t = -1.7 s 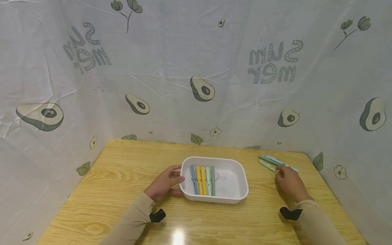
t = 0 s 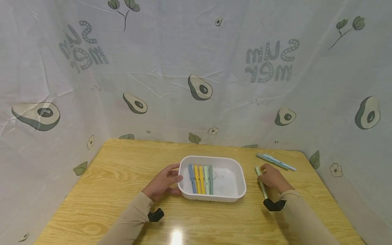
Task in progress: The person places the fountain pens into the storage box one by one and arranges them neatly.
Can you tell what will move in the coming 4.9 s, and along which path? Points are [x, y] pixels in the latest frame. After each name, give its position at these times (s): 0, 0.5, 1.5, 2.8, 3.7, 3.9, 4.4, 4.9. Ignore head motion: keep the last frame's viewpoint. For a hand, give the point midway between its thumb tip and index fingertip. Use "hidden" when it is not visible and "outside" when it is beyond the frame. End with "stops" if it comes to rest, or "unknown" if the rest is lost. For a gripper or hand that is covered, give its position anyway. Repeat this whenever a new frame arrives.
light green fountain pen: [262, 183] [258, 184] [256, 187] [256, 172] [258, 170] stops
right hand: [264, 172] [261, 172] [258, 178] [261, 159] [263, 158] [264, 157] stops

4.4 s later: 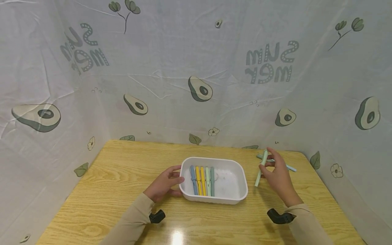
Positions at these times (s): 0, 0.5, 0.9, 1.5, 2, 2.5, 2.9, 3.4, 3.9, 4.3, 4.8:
light green fountain pen: [261, 169] [261, 170] [260, 170] [254, 170] [238, 173] [227, 176] [224, 179] [222, 180] stops
right hand: [267, 156] [267, 157] [267, 157] [260, 157] [244, 159] [232, 162] [228, 166] [226, 169] [224, 170] [225, 172] [226, 173]

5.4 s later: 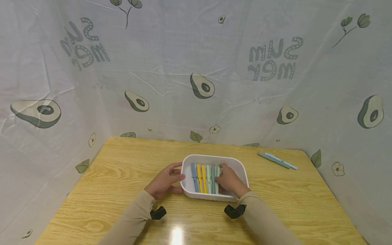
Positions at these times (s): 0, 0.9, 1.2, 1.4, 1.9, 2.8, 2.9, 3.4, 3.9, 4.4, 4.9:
dark green fountain pen: [273, 161] [273, 161] [273, 161] [273, 161] [274, 160] [273, 164] [272, 165] [268, 170] [267, 171] [267, 175] [263, 181]
right hand: [221, 172] [263, 156] [277, 160] [279, 160] [282, 162] [282, 166] [281, 167] [274, 173] [269, 165] [266, 171] [262, 176]

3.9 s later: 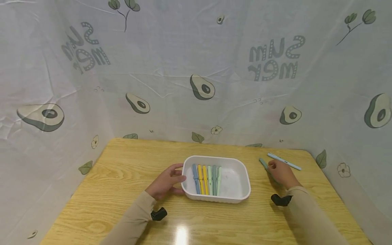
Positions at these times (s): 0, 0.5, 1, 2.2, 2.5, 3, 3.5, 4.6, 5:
dark green fountain pen: [269, 172] [269, 177] [265, 182] [260, 181] [260, 177] [259, 171] [259, 170] [256, 173] [256, 174]
right hand: [272, 166] [269, 172] [265, 177] [262, 171] [264, 165] [263, 158] [263, 156] [261, 159] [260, 160]

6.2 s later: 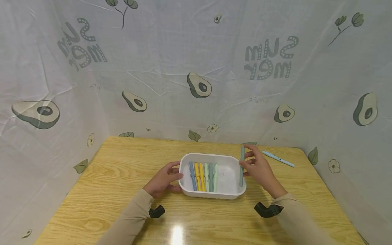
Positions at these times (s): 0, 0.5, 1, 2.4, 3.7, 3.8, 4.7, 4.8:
dark green fountain pen: [241, 167] [223, 171] [220, 177] stops
right hand: [245, 153] [226, 158] [223, 166] [236, 161] [283, 160] [285, 161] [291, 165] [290, 165]

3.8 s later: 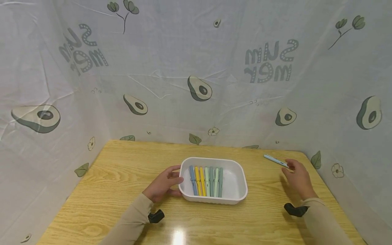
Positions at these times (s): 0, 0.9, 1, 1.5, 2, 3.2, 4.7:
light blue fountain pen: [280, 163] [280, 163] [280, 163] [279, 168] [277, 172] [274, 175] [269, 180]
right hand: [287, 164] [293, 168] [292, 168] [290, 176] [286, 181] [277, 171] [271, 171]

